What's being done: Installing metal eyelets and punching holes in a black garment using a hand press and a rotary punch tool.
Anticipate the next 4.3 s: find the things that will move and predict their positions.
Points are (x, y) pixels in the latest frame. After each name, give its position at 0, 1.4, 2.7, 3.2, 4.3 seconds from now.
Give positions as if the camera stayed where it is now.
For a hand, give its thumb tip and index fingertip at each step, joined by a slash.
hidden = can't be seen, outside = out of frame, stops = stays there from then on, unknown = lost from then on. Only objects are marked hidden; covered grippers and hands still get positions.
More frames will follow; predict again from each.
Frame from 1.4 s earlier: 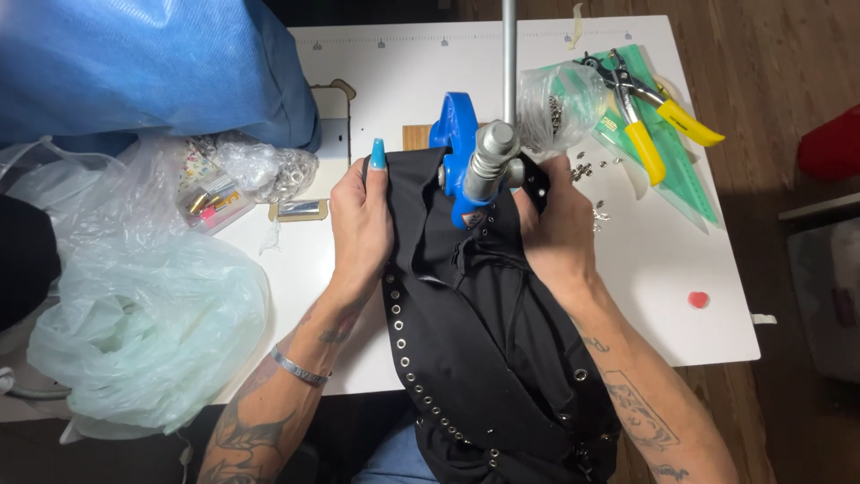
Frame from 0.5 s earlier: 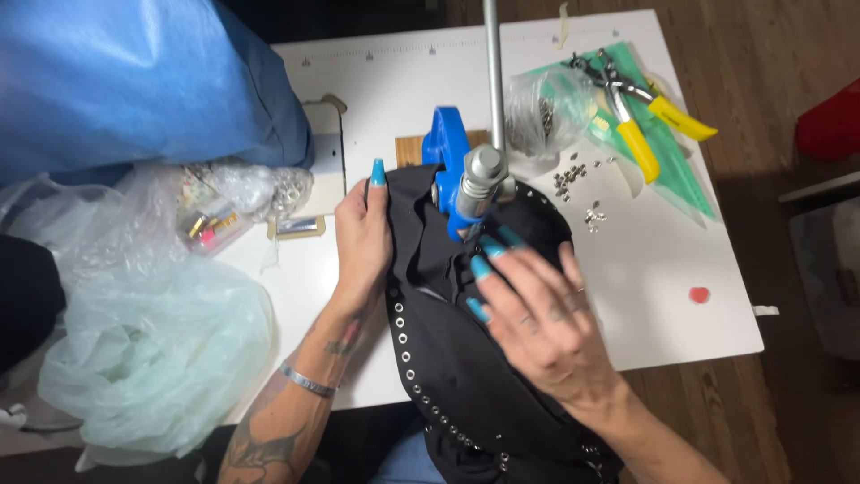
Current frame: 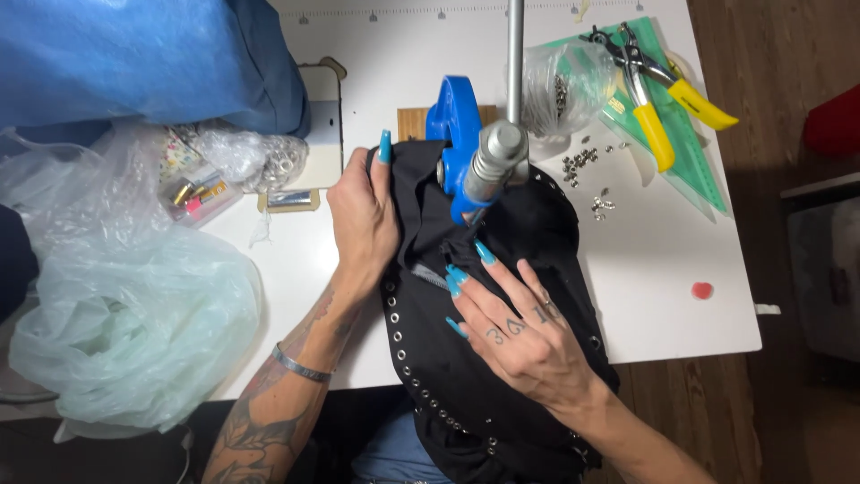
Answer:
black garment with metal eyelets: (477, 316) (508, 322) (520, 327) (514, 317) (475, 327)
left hand: (378, 152)/(377, 185) (388, 157)/(391, 177) (404, 159)/(412, 178) (398, 160)/(404, 186) (376, 157)/(383, 180)
right hand: (462, 321)/(455, 296) (605, 270)/(613, 235) (647, 327)/(660, 288) (667, 366)/(664, 331) (468, 216)/(478, 223)

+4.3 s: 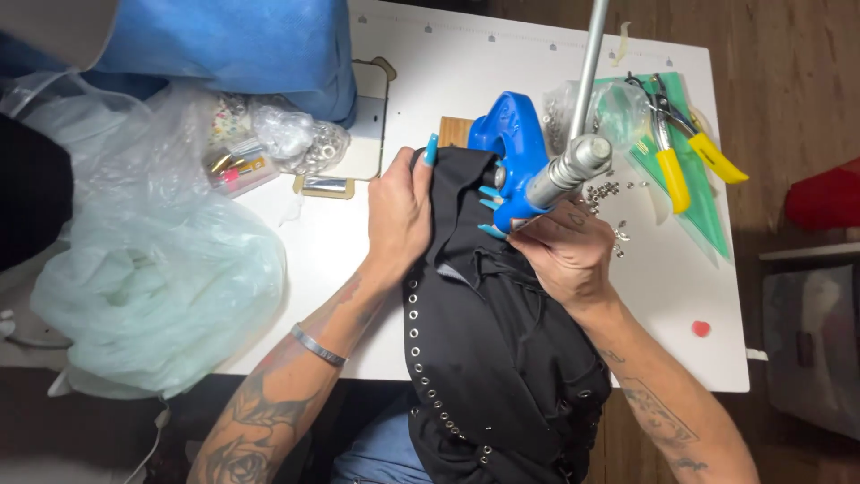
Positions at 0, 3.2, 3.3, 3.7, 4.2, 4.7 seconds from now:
black garment with metal eyelets: (494, 329) (524, 355) (521, 353) (531, 348) (543, 346) (517, 440)
blue hand press on wooden base: (517, 155) hidden (498, 162) stops
left hand: (426, 154)/(423, 178) (435, 159)/(430, 184) (432, 161)/(428, 186) (425, 151)/(428, 174) (425, 157)/(431, 176) (368, 337)/(382, 341)

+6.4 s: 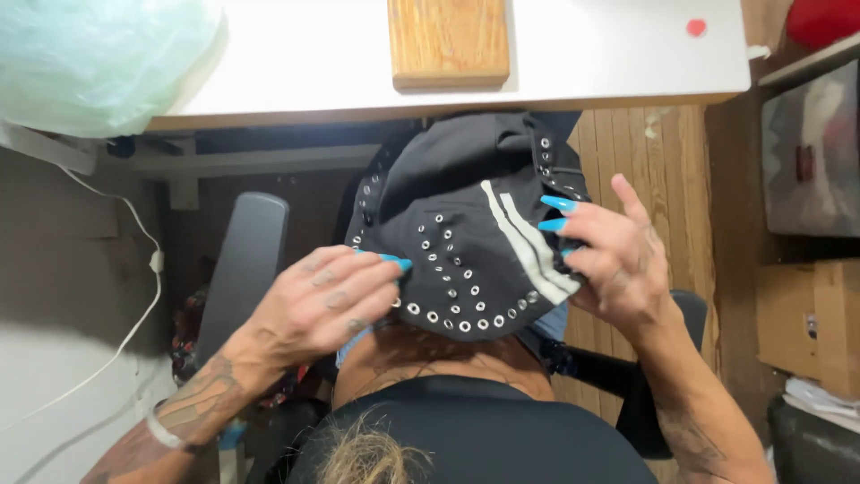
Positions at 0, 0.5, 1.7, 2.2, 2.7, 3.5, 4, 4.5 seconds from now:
black garment with metal eyelets: (464, 226) (495, 275) (581, 259) (540, 208) (510, 107) (439, 62) (527, 103) (523, 75)
blue hand press on wooden base: (447, 34) (447, 34) (447, 34) (447, 34) outside outside outside outside
left hand: (381, 301)/(392, 293) (622, 295)/(801, 167) unknown
right hand: (554, 257)/(569, 259) (606, 275)/(672, 295) outside (675, 66)/(662, 69) outside/(586, 2) outside outside outside

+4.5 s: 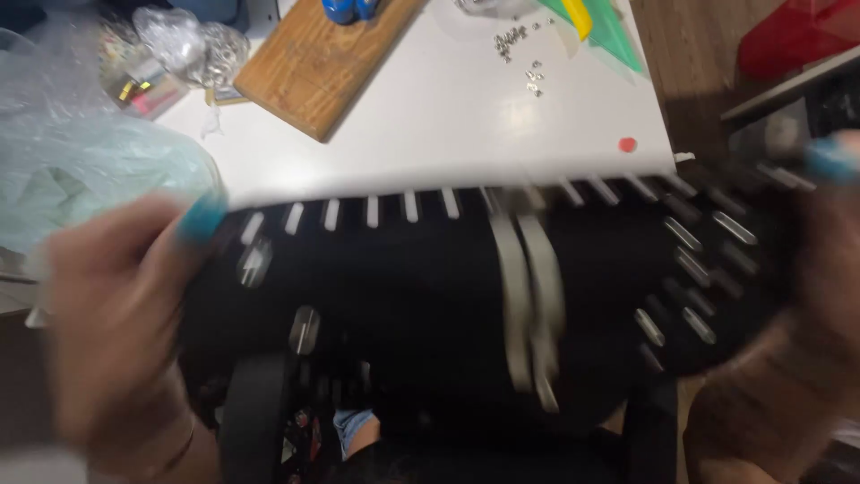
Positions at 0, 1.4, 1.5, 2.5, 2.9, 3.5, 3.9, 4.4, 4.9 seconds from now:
black garment with metal eyelets: (457, 316) (471, 180) (468, 189) (426, 183) (426, 183) (426, 183) (415, 200) (385, 156) (385, 156)
yellow-handled rotary punch pliers: (578, 11) (578, 11) outside (530, 123) (520, 198) (579, 252) (562, 75) (521, 97) (539, 110)
left hand: (221, 217)/(207, 273) (434, 196)/(417, 136) (413, 216)/(399, 161) (499, 136)/(499, 94) (549, 151)/(558, 137) (445, 124)/(464, 63) (432, 111)/(418, 96) (415, 85)/(412, 94) (415, 80)/(411, 83)
right hand: (739, 139)/(741, 140) outside (553, 9)/outside (552, 169)/(551, 197) (540, 255)/(591, 179) (610, 248)/(563, 225) (612, 39)/(560, 8) (546, 48)/(494, 33) (547, 70)/(520, 49)

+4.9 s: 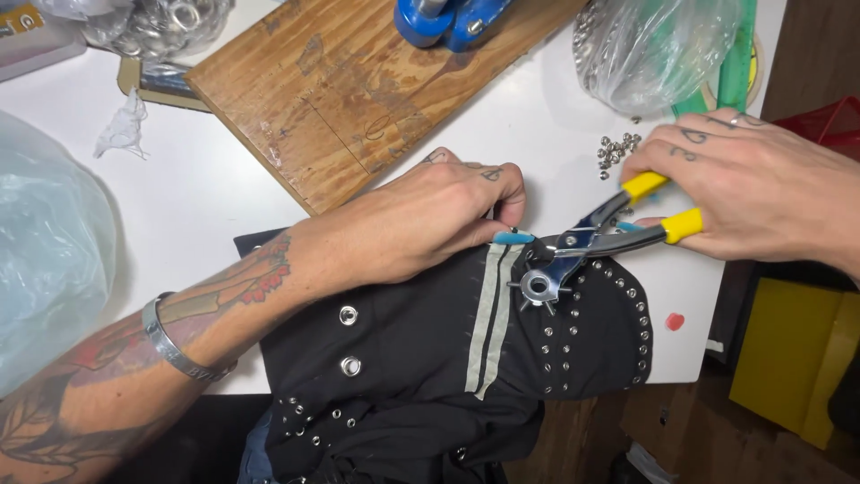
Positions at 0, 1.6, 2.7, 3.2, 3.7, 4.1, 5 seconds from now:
black garment with metal eyelets: (430, 363) (360, 271) (325, 269) (318, 271) (313, 285) (305, 291) (300, 294)
yellow-handled rotary punch pliers: (602, 235) outside (583, 444) (579, 428) (579, 433) (567, 436) (556, 421)
left hand: (507, 223)/(499, 227) (515, 116)/(479, 14) (499, 473)/(512, 437) outside/(506, 457) (484, 426)/(495, 413) (448, 422)/(458, 398) (480, 430)/(495, 428)
right hand: (652, 227)/(632, 178) outside outside/(550, 450) outside/(548, 446) outside/(558, 458) outside/(550, 465) (558, 462)/(546, 450)

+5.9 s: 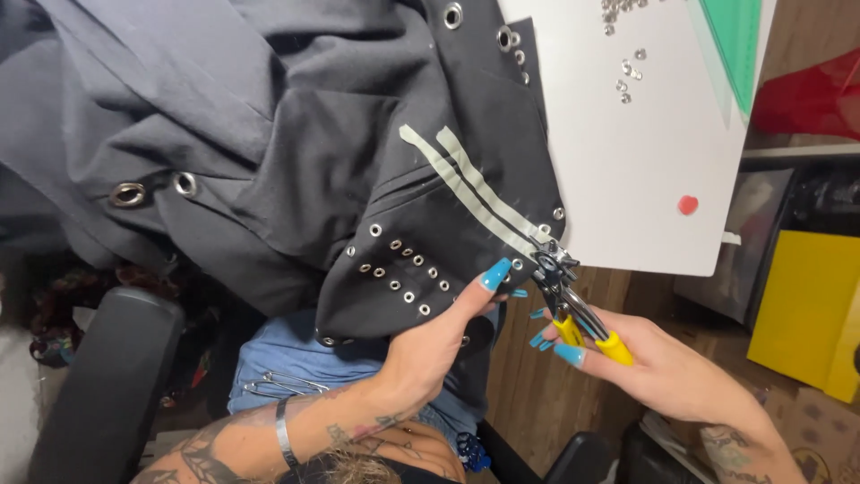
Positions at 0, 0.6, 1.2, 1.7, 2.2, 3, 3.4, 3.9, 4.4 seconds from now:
black garment with metal eyelets: (302, 161) (301, 161) (291, 162) (294, 164) (282, 165) (329, 163) (353, 162) (376, 174) outside
yellow-handled rotary punch pliers: (571, 302) (580, 302) (585, 297) (583, 287) (602, 334) outside (718, 293) (686, 315) (646, 309)
left hand: (495, 268)/(507, 272) (489, 267)/(508, 266) (484, 270)/(466, 226) (483, 274)/(485, 248) (457, 325)/(452, 300) unknown
right hand: (570, 353)/(542, 333) (592, 399)/(567, 341) (598, 358)/(602, 358) (594, 335)/(577, 319) (576, 371)/(556, 375) (817, 327)/(784, 258) (641, 347)/(609, 341) (629, 358)/(595, 365) (607, 363)/(574, 332)

